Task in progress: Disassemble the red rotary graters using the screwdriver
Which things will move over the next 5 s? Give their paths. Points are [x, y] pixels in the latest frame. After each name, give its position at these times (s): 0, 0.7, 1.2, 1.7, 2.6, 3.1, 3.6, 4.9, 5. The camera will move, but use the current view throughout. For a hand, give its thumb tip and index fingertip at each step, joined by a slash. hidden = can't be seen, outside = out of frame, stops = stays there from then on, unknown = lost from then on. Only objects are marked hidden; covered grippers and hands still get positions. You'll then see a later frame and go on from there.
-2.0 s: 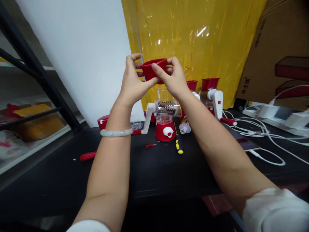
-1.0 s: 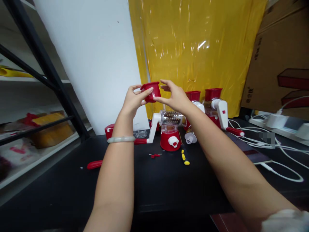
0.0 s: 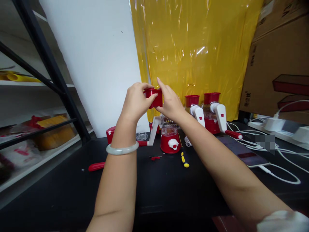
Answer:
red plastic food pusher: [154, 98] [148, 132] [156, 133] stops
white crank handle with red grip: [153, 131] [153, 131] [153, 131] [153, 131] [153, 131] [154, 130] [119, 123] [117, 127] [118, 127]
clear plastic grater housing: [169, 122] [169, 122] [169, 122] [169, 122] [169, 122] [171, 116] [132, 99] [128, 105] [128, 103]
red grater base with white knob: [170, 143] [170, 143] [170, 143] [170, 143] [170, 143] [171, 143] [155, 121] [149, 124] [150, 124]
steel grater drum with white rim: [170, 121] [170, 121] [170, 121] [170, 121] [170, 121] [171, 121] [137, 101] [134, 106] [135, 105]
steel grater drum with white hub: [188, 140] [188, 140] [188, 140] [188, 140] [188, 140] [191, 139] [190, 135] [165, 132] [165, 131]
left hand: [157, 96]/[155, 91] [149, 131]/[149, 131] [152, 131]/[152, 130] [154, 132]/[154, 128] [165, 104]/[162, 115] [167, 130]/[159, 121] [139, 112]/[127, 111] [138, 114]/[125, 114] [138, 114]/[126, 114]
right hand: [156, 105]/[155, 77] [157, 107]/[162, 100] [159, 109]/[163, 103] [158, 109]/[163, 103] [161, 110]/[168, 97] [187, 131]/[187, 127] [188, 146]/[184, 137] [163, 136]/[163, 125] [163, 136]/[163, 125]

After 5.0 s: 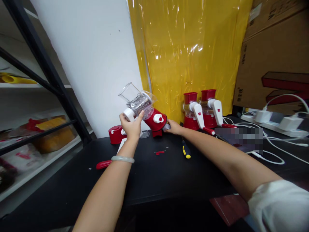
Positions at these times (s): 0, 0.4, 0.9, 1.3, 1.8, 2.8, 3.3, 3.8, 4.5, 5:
white crank handle with red grip: [126, 124] [127, 123] [128, 123] [142, 121] [151, 124] [154, 129] [153, 131] [150, 134] [145, 135] [146, 136]
clear plastic grater housing: [138, 101] [139, 101] [141, 102] [157, 106] [168, 110] [168, 113] [166, 115] [161, 117] [160, 118] [163, 118]
red grater base with white knob: [156, 120] [157, 121] [158, 122] [163, 129] [171, 133] [174, 136] [175, 135] [173, 137] [169, 140] [168, 140]
steel grater drum with white rim: [141, 103] [142, 103] [143, 105] [159, 109] [169, 113] [170, 115] [168, 118] [164, 120] [162, 121] [164, 121]
left hand: [142, 112]/[130, 112] [144, 112]/[132, 112] [144, 113]/[133, 113] [158, 120]/[145, 113] [165, 126]/[155, 113] [167, 128]/[158, 116] [165, 129]/[156, 120] [161, 131]/[153, 123] [148, 120]/[150, 123] [153, 117]/[153, 125]
right hand: [164, 132]/[164, 122] [164, 132]/[164, 124] [165, 129]/[165, 119] [176, 113]/[173, 112] [175, 118]/[176, 115] [175, 120]/[178, 117] [173, 121]/[175, 118] [171, 123]/[170, 120] [169, 125]/[168, 121] [171, 123]/[171, 119]

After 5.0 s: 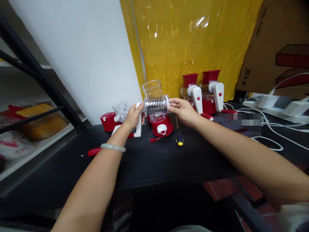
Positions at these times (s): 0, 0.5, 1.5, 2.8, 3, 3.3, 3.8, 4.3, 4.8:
white crank handle with red grip: [139, 122] [142, 122] [144, 122] [122, 120] [130, 125] [132, 128] [133, 131] [133, 135] [132, 137]
clear plastic grater housing: [155, 102] [158, 101] [164, 101] [169, 100] stops
red grater base with white knob: [162, 127] [163, 127] [165, 127] [169, 125] stops
steel grater drum with white rim: [157, 105] [160, 103] [165, 103] [171, 101] [172, 102] [175, 104] [182, 101] [186, 98] [189, 95]
left hand: [144, 101]/[145, 110] [149, 100]/[148, 109] [153, 99]/[151, 107] [120, 94]/[129, 106] [133, 101]/[136, 112] [145, 116]/[137, 114] [142, 125]/[139, 118] [144, 127]/[141, 123] [139, 128]/[136, 125]
right hand: [165, 107]/[165, 103] [168, 106]/[168, 101] [167, 110]/[165, 104] [172, 107]/[172, 103] [173, 106]/[173, 103] [180, 97]/[180, 100] [185, 93]/[187, 95] [188, 91]/[194, 87] [189, 91]/[197, 85]

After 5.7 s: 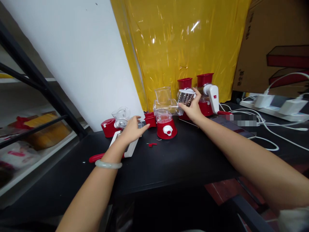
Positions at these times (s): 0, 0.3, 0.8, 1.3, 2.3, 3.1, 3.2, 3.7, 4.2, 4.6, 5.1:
clear plastic grater housing: [165, 104] [164, 105] [158, 105] [125, 95] [117, 95] [143, 100] [149, 102] [162, 103] [166, 104] stops
red grater base with white knob: [167, 130] [167, 129] [165, 127] [150, 114] [143, 111] [158, 121] [163, 125] [167, 127] [169, 129] stops
steel grater drum with white rim: [185, 99] [184, 98] [183, 96] [172, 109] [168, 114] hidden hidden hidden hidden hidden hidden
left hand: [148, 126]/[142, 118] [173, 132]/[155, 111] [170, 128]/[152, 111] [148, 113]/[127, 103] [142, 111]/[121, 105] [158, 121]/[140, 109] [164, 124]/[147, 111] [171, 129]/[158, 115] [167, 129]/[161, 120] [156, 128]/[160, 121] [157, 129]/[160, 126]
right hand: [179, 105]/[193, 87] [177, 105]/[192, 88] [177, 103]/[190, 83] [169, 111]/[175, 104] [165, 110]/[172, 110] [165, 83]/[164, 79] [153, 86]/[156, 79] [147, 95]/[153, 80] [154, 94]/[159, 82] [155, 94]/[160, 81] [156, 96]/[161, 89]

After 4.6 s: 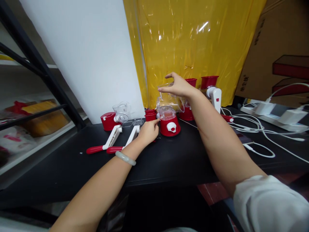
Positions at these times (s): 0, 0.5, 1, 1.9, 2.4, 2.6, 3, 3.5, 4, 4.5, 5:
clear plastic grater housing: [168, 102] [169, 103] [170, 104] [167, 104] [167, 104] [167, 103] [175, 91] [183, 79] [181, 95] [175, 102] [176, 105]
red grater base with white knob: [170, 126] [170, 126] [170, 126] [170, 126] [170, 126] [170, 126] [169, 125] [165, 120] [90, 122] [97, 133] [98, 134]
left hand: [156, 125]/[160, 119] [157, 126]/[160, 124] [158, 126]/[160, 125] [158, 126]/[160, 125] [159, 126]/[161, 124] [158, 126]/[161, 124] [166, 120]/[158, 111] [166, 114]/[152, 101] [91, 117]/[77, 110] [97, 131]/[96, 119] [100, 128]/[95, 117]
right hand: [159, 90]/[164, 78] [160, 93]/[165, 86] [161, 95]/[164, 86] [165, 93]/[163, 88] [167, 91]/[164, 88] [168, 91]/[164, 87] [178, 75]/[172, 72] [186, 57]/[180, 54] [177, 76]/[175, 68] [174, 89]/[170, 79] [173, 92]/[171, 82]

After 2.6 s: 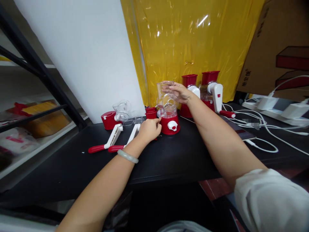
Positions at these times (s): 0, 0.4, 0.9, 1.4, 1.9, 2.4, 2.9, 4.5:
clear plastic grater housing: [168, 100] [175, 87] [182, 76] [180, 92] [175, 99] [176, 102] [174, 114] [170, 116]
red grater base with white knob: [170, 125] [170, 123] [166, 117] [90, 121] [98, 132] [99, 133] [100, 134] hidden
left hand: [159, 124]/[161, 122] [167, 118]/[159, 108] [167, 111]/[152, 99] [91, 116]/[77, 110] [98, 130]/[96, 118] [100, 127]/[96, 116] [104, 132]/[96, 121] unknown
right hand: [168, 88]/[164, 84] [178, 70]/[172, 67] [187, 51]/[180, 48] [177, 72]/[175, 64] [174, 85]/[170, 75] [174, 89]/[171, 79] [162, 104]/[168, 98] [163, 111]/[172, 107]

